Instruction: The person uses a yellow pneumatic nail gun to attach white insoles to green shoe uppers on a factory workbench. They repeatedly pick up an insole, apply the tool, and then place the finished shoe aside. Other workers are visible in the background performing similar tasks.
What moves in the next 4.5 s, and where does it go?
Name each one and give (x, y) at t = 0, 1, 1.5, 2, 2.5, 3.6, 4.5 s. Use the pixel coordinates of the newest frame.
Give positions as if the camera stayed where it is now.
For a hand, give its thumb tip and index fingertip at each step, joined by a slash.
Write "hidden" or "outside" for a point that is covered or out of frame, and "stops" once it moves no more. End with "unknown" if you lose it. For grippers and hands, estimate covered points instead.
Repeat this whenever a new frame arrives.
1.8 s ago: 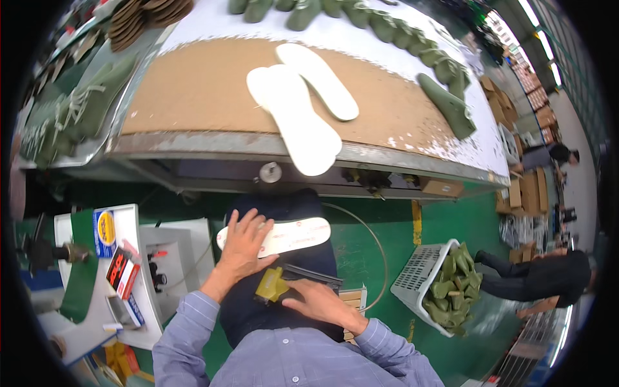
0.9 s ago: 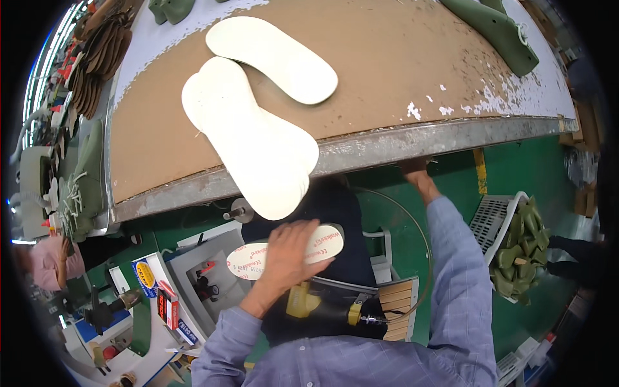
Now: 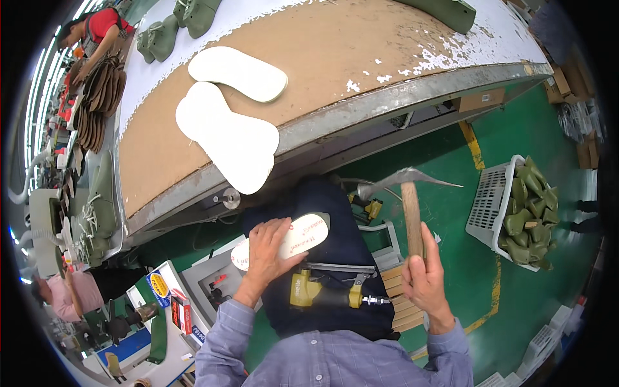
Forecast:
yellow pneumatic nail gun with air hose: (327, 292) (327, 292) (327, 292) (325, 285) (273, 287) (320, 292) (371, 307)
wooden-handled hammer: (412, 213) (367, 233) (407, 134) (351, 83) stops
white insole: (281, 242) (279, 237) (287, 235) (287, 242) (286, 242) (144, 269) hidden
green laced shoe form: (322, 217) hidden hidden (275, 230) (273, 231) (130, 239) hidden
left hand: (301, 254)/(289, 220) (305, 247)/(289, 214) (284, 256)/(264, 225) (278, 271)/(246, 240) (281, 267)/(246, 240) (113, 253)/(100, 242) (389, 157)/(406, 125)
right hand: (411, 258)/(414, 227) (364, 278)/(370, 245) (410, 195)/(417, 157) (328, 299)/(314, 275) (285, 305)/(285, 265) (328, 299)/(328, 274) (437, 269)/(438, 265)

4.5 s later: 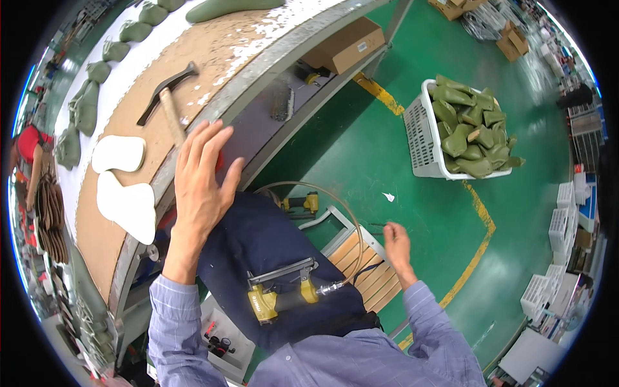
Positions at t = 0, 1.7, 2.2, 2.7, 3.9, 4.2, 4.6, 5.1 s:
yellow pneumatic nail gun without hose: (300, 204) (299, 204) (294, 215) (324, 178) (237, 139) (237, 139) (237, 139) hidden
dark metal pincers: (380, 228) (380, 228) (380, 228) (380, 228) (383, 245) (382, 241) (345, 176) hidden
right hand: (387, 226)/(388, 223) (306, 210)/(310, 204) (305, 213)/(303, 209) (330, 191)/(338, 187) (377, 237)/(377, 241) (375, 232)/(374, 236) (351, 184)/(349, 181) (275, 158)/(268, 148)

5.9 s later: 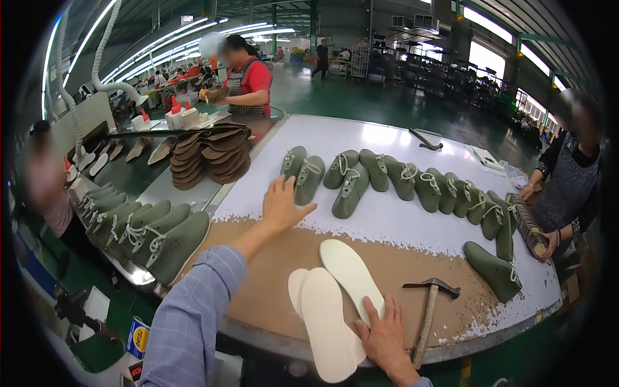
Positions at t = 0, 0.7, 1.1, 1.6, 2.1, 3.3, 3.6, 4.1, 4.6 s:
green laced shoe form: (309, 179) (301, 203) (283, 271) (264, 300) (244, 329) hidden hidden hidden outside
green laced shoe form: (292, 164) (290, 176) (271, 225) stops
white insole: (352, 279) (352, 279) (358, 279) (370, 278) (367, 278) outside stops
white insole: hidden hidden hidden (377, 283) (374, 282) (371, 297) stops
left hand: (312, 205)/(294, 177) (294, 201)/(280, 197) (274, 284)/(262, 272) (250, 314)/(236, 290) (223, 342)/(236, 336) outside outside outside outside
right hand: (359, 325)/(368, 303) (366, 324)/(372, 303) (377, 319)/(384, 297) (376, 319)/(387, 314) (379, 317)/(388, 304) outside outside outside outside

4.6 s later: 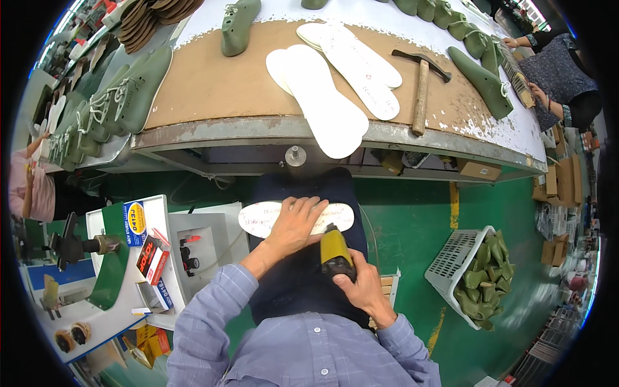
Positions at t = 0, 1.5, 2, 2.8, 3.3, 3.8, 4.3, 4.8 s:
yellow pneumatic nail gun with air hose: (337, 255) (327, 266) (324, 272) stops
green laced shoe form: (290, 239) (301, 191) (159, 96) (155, 100) stops
green laced shoe form: (239, 25) (239, 25) (239, 25) (247, 26) (236, 123) (235, 173) (254, 194) (268, 208)
white insole: (296, 219) hidden (174, 101) hidden hidden hidden hidden hidden
white insole: (324, 102) (324, 102) (324, 102) (339, 76) (314, 109) (248, 198) (293, 219) (298, 220)
left hand: (321, 235)/(326, 202) (302, 212)/(264, 150) (142, 124)/(120, 125) (233, 38)/(221, 39) (203, 156)/(203, 144) (307, 267)/(308, 250) (328, 230)/(320, 197) (331, 230)/(331, 196)
right hand: (329, 277)/(345, 249) (317, 281)/(325, 255) (326, 252)/(332, 240) (350, 123)/(369, 96) (317, 178)/(326, 157) (289, 226)/(276, 203) (334, 230)/(349, 200) (318, 286)/(314, 265)

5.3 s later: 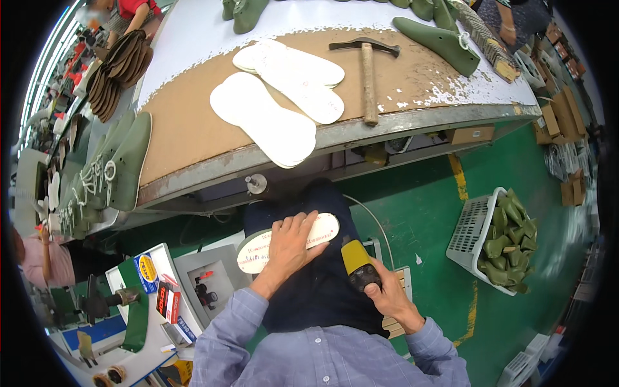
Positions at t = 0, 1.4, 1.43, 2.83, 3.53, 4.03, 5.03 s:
yellow pneumatic nail gun with air hose: (361, 268) (302, 261) (301, 259) (318, 286) stops
wooden-handled hammer: (368, 80) (368, 80) (368, 80) (368, 80) (314, 87) (238, 227) (386, 211)
green laced shoe form: (251, 239) hidden hidden (256, 234) (261, 226) (273, 229) (288, 239)
white insole: (288, 243) (283, 241) (282, 239) (276, 241) (276, 232) (283, 234) (276, 228)
left hand: (323, 245)/(314, 213) (275, 266)/(260, 240) (275, 266)/(260, 240) (265, 242)/(247, 233) (274, 225)/(252, 216) (281, 228)/(261, 220) (234, 245)/(229, 242)
right hand: (363, 287)/(363, 256) (310, 273)/(318, 260) (308, 276)/(317, 263) (316, 290)/(316, 274) (362, 144)/(345, 101) (312, 248)/(258, 231) (380, 246)/(387, 223)

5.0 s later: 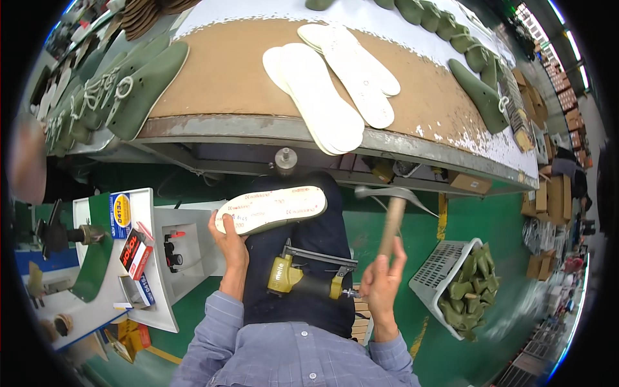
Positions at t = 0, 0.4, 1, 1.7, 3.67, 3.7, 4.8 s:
yellow pneumatic nail gun with air hose: (306, 281) (306, 281) (306, 281) (280, 259) hidden hidden hidden
wooden-handled hammer: (392, 224) (367, 231) (430, 135) stops
green laced shoe form: (280, 223) (280, 229) hidden hidden (204, 49) stops
white insole: (272, 209) (276, 213) (279, 220) (283, 221) hidden hidden hidden
green laced shoe form: outside outside outside outside outside outside (236, 95)
white insole: hidden hidden hidden hidden (416, 67) (418, 69) (305, 128)
left hand: (224, 214)/(217, 209) (228, 216)/(220, 209) (249, 221)/(232, 210) (253, 219)/(238, 208) (318, 8)/outside (320, 6)/outside (228, 97)/(220, 80)
right hand: (378, 256)/(387, 237) (366, 258)/(376, 236) (369, 220)/(373, 205) (283, 284)/(286, 244) (397, 101)/(400, 91) (397, 102)/(399, 92) (293, 176)/(304, 148)

